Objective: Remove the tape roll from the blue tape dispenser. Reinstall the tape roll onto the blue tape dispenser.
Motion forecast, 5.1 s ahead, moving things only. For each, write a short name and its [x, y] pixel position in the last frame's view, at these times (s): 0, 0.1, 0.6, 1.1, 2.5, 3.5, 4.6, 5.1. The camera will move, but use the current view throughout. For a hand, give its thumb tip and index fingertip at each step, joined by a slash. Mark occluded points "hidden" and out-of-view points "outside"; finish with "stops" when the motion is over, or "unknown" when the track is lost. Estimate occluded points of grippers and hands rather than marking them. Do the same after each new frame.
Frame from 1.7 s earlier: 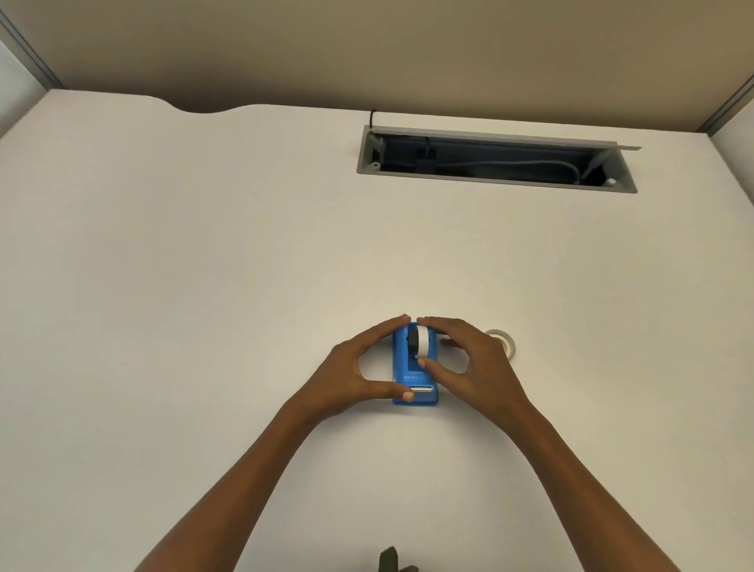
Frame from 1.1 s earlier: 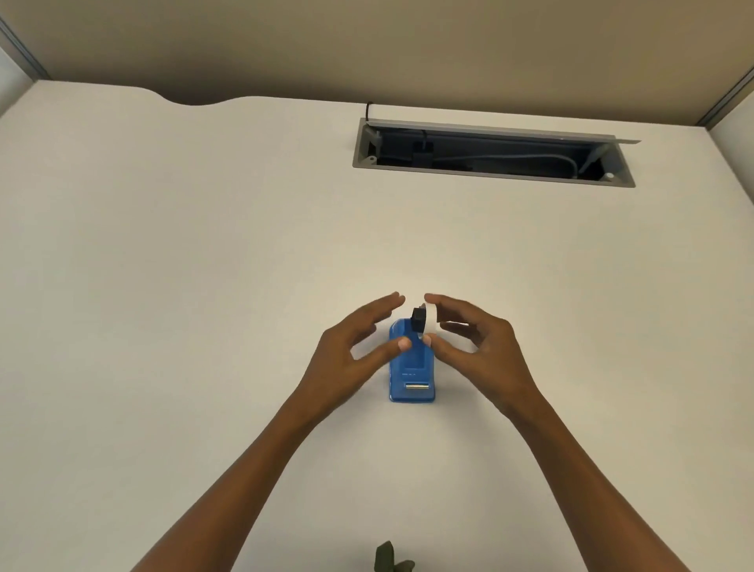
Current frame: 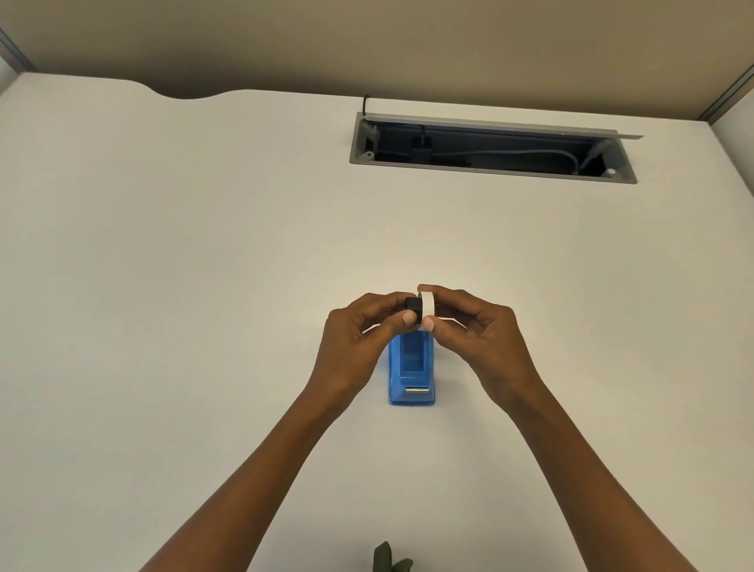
small white tape roll: [428, 307] [427, 307] [429, 269] [410, 264] stops
black tape spindle: [413, 308] [413, 308] [395, 308] [389, 311] [418, 328] [411, 338] stops
larger clear tape roll: [501, 341] [501, 341] [501, 341] [501, 341] [436, 331] [422, 339] [416, 343] [416, 344]
left hand: [411, 310]/[416, 293] [411, 311]/[415, 294] [392, 311]/[394, 296] [385, 319]/[386, 301] [415, 337]/[411, 312] [385, 353]/[376, 316] [418, 360]/[416, 316] [417, 355]/[408, 303]
right hand: [423, 322]/[420, 290] [424, 323]/[420, 290] [420, 282]/[430, 253] [405, 279]/[414, 247] [431, 357]/[434, 306] [416, 358]/[421, 313] [428, 345]/[420, 333] [430, 346]/[413, 319]

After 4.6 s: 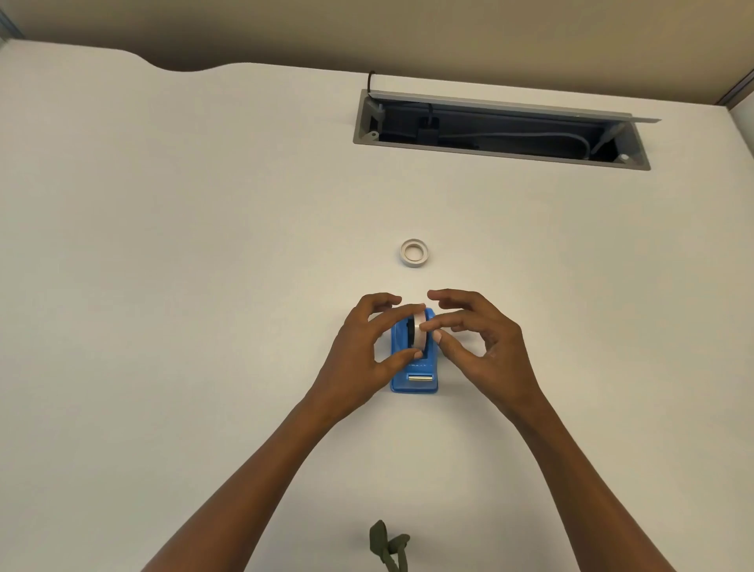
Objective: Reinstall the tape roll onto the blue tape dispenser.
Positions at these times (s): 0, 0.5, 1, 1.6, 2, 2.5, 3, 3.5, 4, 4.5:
left hand: [422, 348]/[421, 303] [421, 342]/[413, 289] [419, 340]/[418, 309] [417, 345]/[413, 305] [418, 341]/[416, 305] [418, 339]/[415, 296] [418, 346]/[414, 310] stops
right hand: [432, 333]/[424, 321] [435, 334]/[418, 306] [429, 326]/[418, 302] [418, 327]/[416, 308] [417, 311]/[415, 302] [435, 329]/[418, 314] [425, 330]/[416, 305] [419, 310]/[417, 304] [413, 331]/[416, 304] [415, 309]/[415, 299]

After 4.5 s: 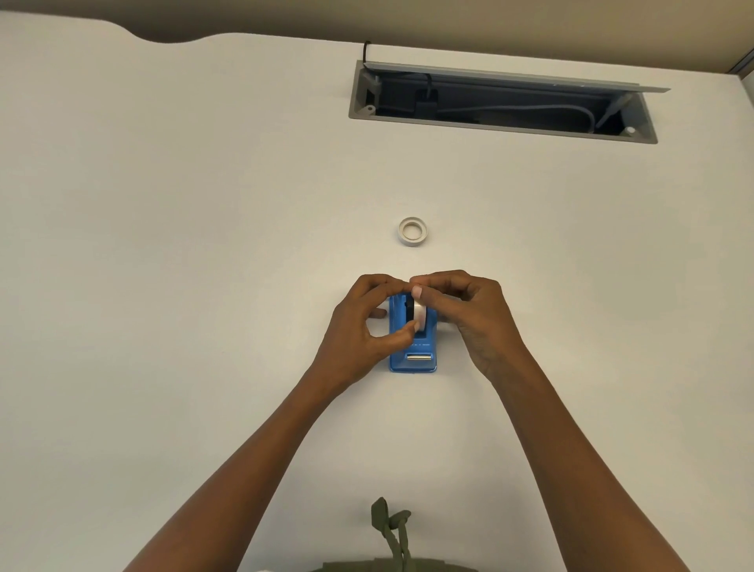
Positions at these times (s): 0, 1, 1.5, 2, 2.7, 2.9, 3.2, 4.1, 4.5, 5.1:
right hand: [414, 289]/[413, 278] [421, 306]/[416, 287] [416, 295]/[417, 290] [430, 308]/[420, 292] [416, 299]/[417, 287] [419, 295]/[416, 288] [424, 303]/[421, 286] [418, 290]/[416, 290] [430, 301]/[419, 291] [417, 310]/[418, 287]

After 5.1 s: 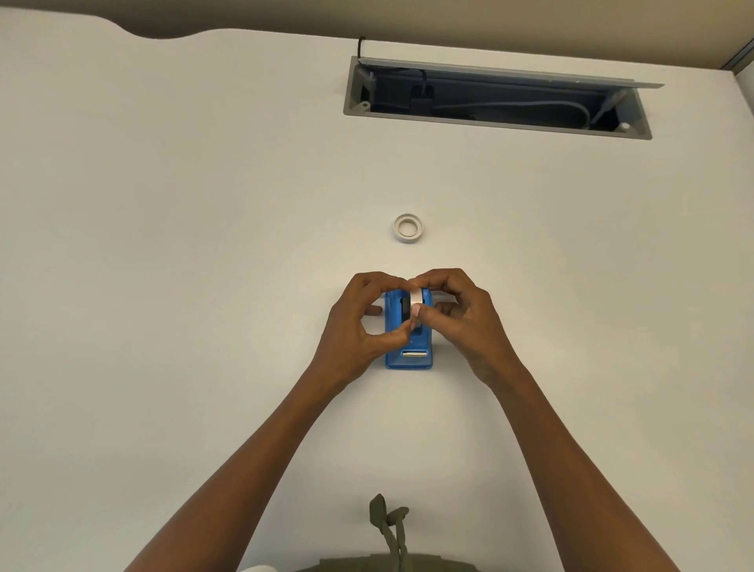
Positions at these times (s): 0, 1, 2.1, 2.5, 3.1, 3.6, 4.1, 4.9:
left hand: [411, 322]/[410, 286] [411, 322]/[409, 284] [414, 324]/[409, 280] [413, 325]/[409, 283] [414, 324]/[411, 282] [422, 337]/[407, 267] [418, 371]/[405, 275] [414, 364]/[401, 278]
right hand: [413, 306]/[414, 283] [411, 307]/[409, 279] [409, 299]/[415, 279] [414, 290]/[411, 286] [413, 302]/[411, 297] [426, 294]/[422, 291] [425, 316]/[428, 320] [420, 352]/[428, 349]

